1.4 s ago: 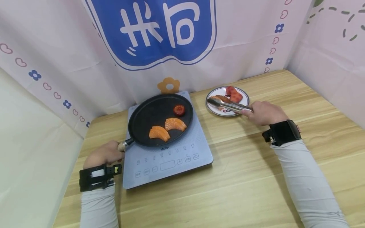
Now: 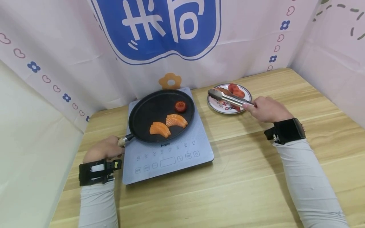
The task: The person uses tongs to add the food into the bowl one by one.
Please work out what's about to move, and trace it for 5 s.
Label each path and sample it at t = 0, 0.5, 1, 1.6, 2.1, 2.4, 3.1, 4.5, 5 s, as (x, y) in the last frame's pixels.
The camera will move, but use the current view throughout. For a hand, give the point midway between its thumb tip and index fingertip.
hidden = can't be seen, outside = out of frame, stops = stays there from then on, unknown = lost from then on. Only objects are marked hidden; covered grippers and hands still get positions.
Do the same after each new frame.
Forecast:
metal tongs: (232, 99) (231, 98) (231, 97) (231, 95) (231, 94) (230, 94) (230, 93) (230, 91) (229, 90)
orange salmon slice: (219, 92) (217, 91) (217, 90) (216, 88) (216, 87) (216, 86) (215, 85) (213, 81) (212, 81)

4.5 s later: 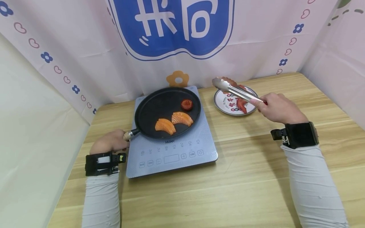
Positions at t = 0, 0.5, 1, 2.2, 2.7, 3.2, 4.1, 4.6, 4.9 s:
metal tongs: (238, 92) (237, 91) (235, 90) (230, 88) (226, 88) (221, 89) (211, 93) (205, 95) (201, 96)
orange salmon slice: (222, 82) (221, 81) (218, 80) (212, 78) (208, 78) (202, 79) (190, 84) (186, 87) (182, 87)
right hand: (250, 107) (249, 106) (249, 106) (243, 105) (241, 106) (236, 105) (226, 108) (221, 109) (218, 110)

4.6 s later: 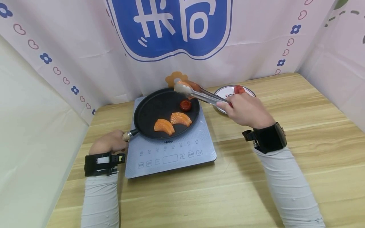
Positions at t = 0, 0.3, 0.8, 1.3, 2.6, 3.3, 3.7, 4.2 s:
metal tongs: (203, 96) (200, 97) (195, 98) (189, 100) (184, 106) (183, 108) stops
orange salmon slice: (184, 87) (181, 88) (176, 89) (172, 92) (168, 99) (167, 102) stops
right hand: (219, 109) (216, 110) (211, 111) (207, 113) (198, 116) (196, 118) stops

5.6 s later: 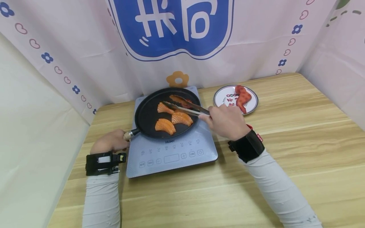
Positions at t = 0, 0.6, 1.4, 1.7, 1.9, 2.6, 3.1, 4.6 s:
metal tongs: (188, 107) (196, 106) (207, 102) (211, 101) (214, 101) (228, 96) (235, 96) (248, 97)
right hand: (202, 119) (211, 119) (220, 116) (224, 115) (227, 115) (237, 110) (243, 110) (258, 111)

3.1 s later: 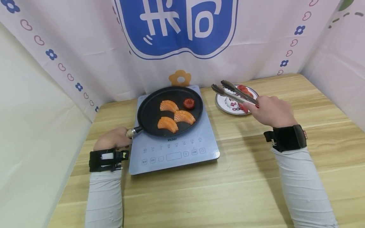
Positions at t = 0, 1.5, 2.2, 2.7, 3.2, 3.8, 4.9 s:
metal tongs: (238, 95) (251, 97) (257, 97) (260, 98) (260, 99) (252, 100) (244, 98)
red chicken wing: (245, 93) (245, 93) (245, 93) (245, 93) (245, 98) (241, 98) (238, 97)
right hand: (245, 110) (260, 110) (266, 111) (268, 113) (267, 115) (258, 114) (250, 112)

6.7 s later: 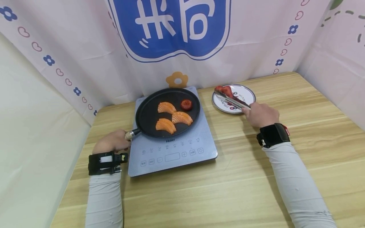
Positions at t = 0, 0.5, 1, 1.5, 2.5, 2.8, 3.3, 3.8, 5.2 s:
metal tongs: (233, 100) (234, 100) (235, 99) (235, 98) (237, 97) (237, 96) (236, 95) (236, 94) (233, 92)

